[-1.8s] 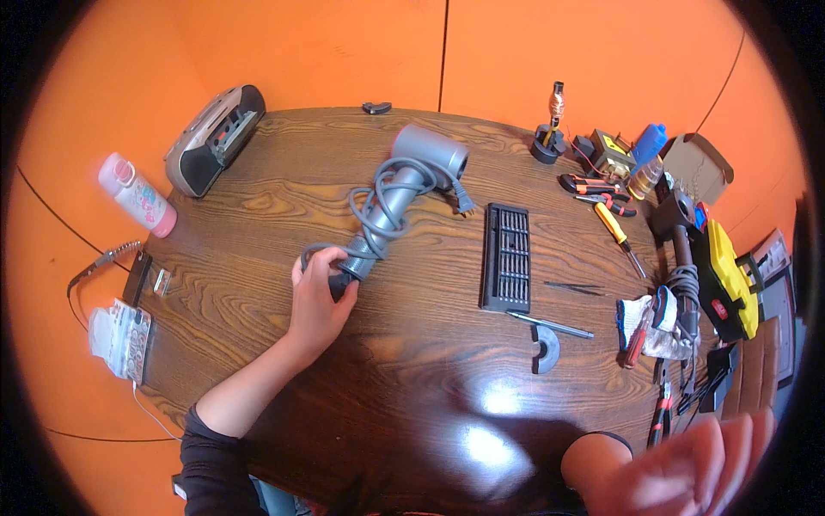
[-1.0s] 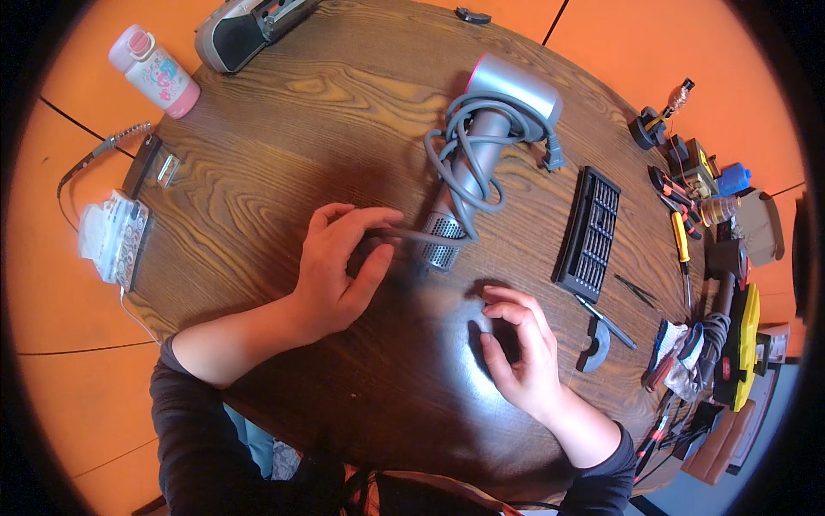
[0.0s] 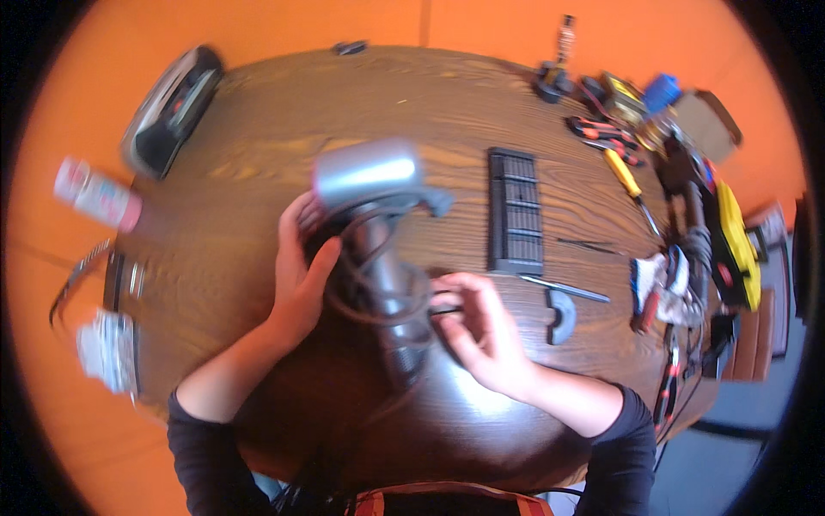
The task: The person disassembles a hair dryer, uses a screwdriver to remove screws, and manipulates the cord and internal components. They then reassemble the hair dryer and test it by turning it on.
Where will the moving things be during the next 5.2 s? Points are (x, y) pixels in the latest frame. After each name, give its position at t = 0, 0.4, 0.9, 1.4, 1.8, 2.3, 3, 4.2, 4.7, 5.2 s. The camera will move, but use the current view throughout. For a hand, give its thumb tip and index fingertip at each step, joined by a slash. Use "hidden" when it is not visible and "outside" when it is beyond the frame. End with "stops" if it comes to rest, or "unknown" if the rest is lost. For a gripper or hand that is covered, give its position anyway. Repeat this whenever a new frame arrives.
gray and pink hair dryer: (370, 232) (395, 249) (399, 269) (404, 269) (409, 274) (392, 282) (423, 326) (561, 182) (554, 198) (534, 196)
gray power cord with plug: (380, 277) (392, 295) (385, 305) (396, 305) (400, 308) (374, 315) (379, 380) (492, 188) (433, 219) (408, 211)
left hand: (337, 242)/(311, 192) (364, 291)/(346, 208) (340, 299)/(350, 234) (368, 285)/(356, 250) (374, 269)/(368, 261) (352, 273)/(359, 251) (359, 339)/(376, 320) (226, 399)/(278, 441) (176, 187)/(197, 169) (438, 341)/(436, 254)
right hand: (446, 322)/(443, 279) (453, 296)/(462, 248) (472, 270)/(462, 257) (475, 270)/(466, 258) (493, 264)/(481, 257) (495, 265)/(481, 247) (540, 264)/(459, 284) (672, 213)/(614, 170) (644, 203)/(593, 171) (623, 214)/(568, 187)

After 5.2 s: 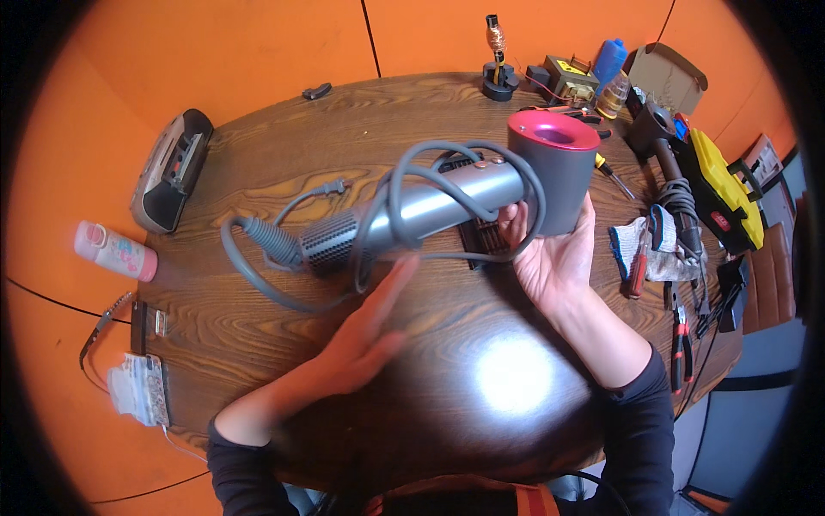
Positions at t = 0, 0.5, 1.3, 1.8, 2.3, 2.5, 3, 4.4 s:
gray and pink hair dryer: (490, 190) (472, 205) (607, 126) (605, 137) (644, 130) (615, 150) (570, 182) (591, 170)
gray power cord with plug: (380, 226) (397, 236) (446, 270) (357, 146) (358, 147) (350, 195) (388, 269) (282, 218)
left hand: (414, 330)/(406, 257) (460, 304)/(456, 294) (354, 304)/(362, 299) (136, 194)/(149, 202) (134, 226)/(145, 234) (173, 205)/(181, 208) (318, 222)/(323, 220) (185, 206)/(180, 199)
right hand: (581, 185)/(518, 174) (596, 185)/(528, 163) (665, 166)/(642, 135) (665, 163)/(640, 132) (696, 171)/(676, 137) (666, 169)/(649, 145) (619, 176)/(590, 158) (644, 172)/(615, 152)

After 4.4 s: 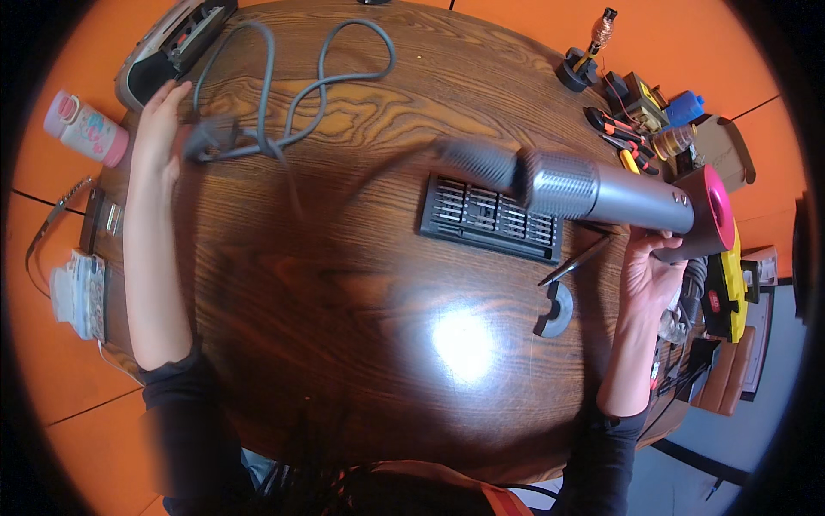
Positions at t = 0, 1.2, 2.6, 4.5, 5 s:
gray and pink hair dryer: (641, 203) (384, 213) (487, 235) (478, 235) (478, 234)
gray power cord with plug: (284, 123) (313, 211) stops
black screwdriver bit case: (492, 218) (520, 208) (608, 220) stops
black tweezers: (601, 228) (601, 228) hidden (612, 263) (574, 280)
left hand: (175, 82)/(172, 74) (357, 292)/(375, 223) (423, 344)/(437, 300) (440, 338)/(415, 290) (439, 339)/(416, 290)
right hand: (687, 232)/(671, 200) (517, 242)/(542, 191) (551, 242)/(571, 179) (584, 267)/(614, 251) (527, 276)/(555, 287)

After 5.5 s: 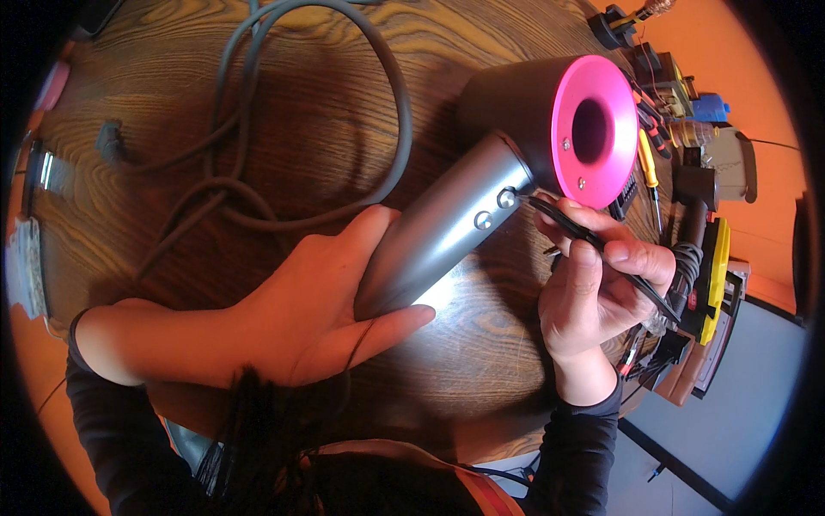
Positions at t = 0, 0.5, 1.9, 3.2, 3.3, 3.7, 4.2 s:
black tweezers: (598, 249) (585, 237) (593, 291) (572, 240) (569, 235) (589, 290) (534, 305)
small silver button cap: (507, 199) (504, 193) (510, 205) (496, 406) (496, 406) hidden hidden
right hand: (573, 247)/(615, 248) (584, 239)/(611, 240) (565, 303)/(607, 283) (574, 237)/(591, 226) (571, 228)/(588, 214) (602, 351)/(627, 345) (515, 331)/(522, 310)

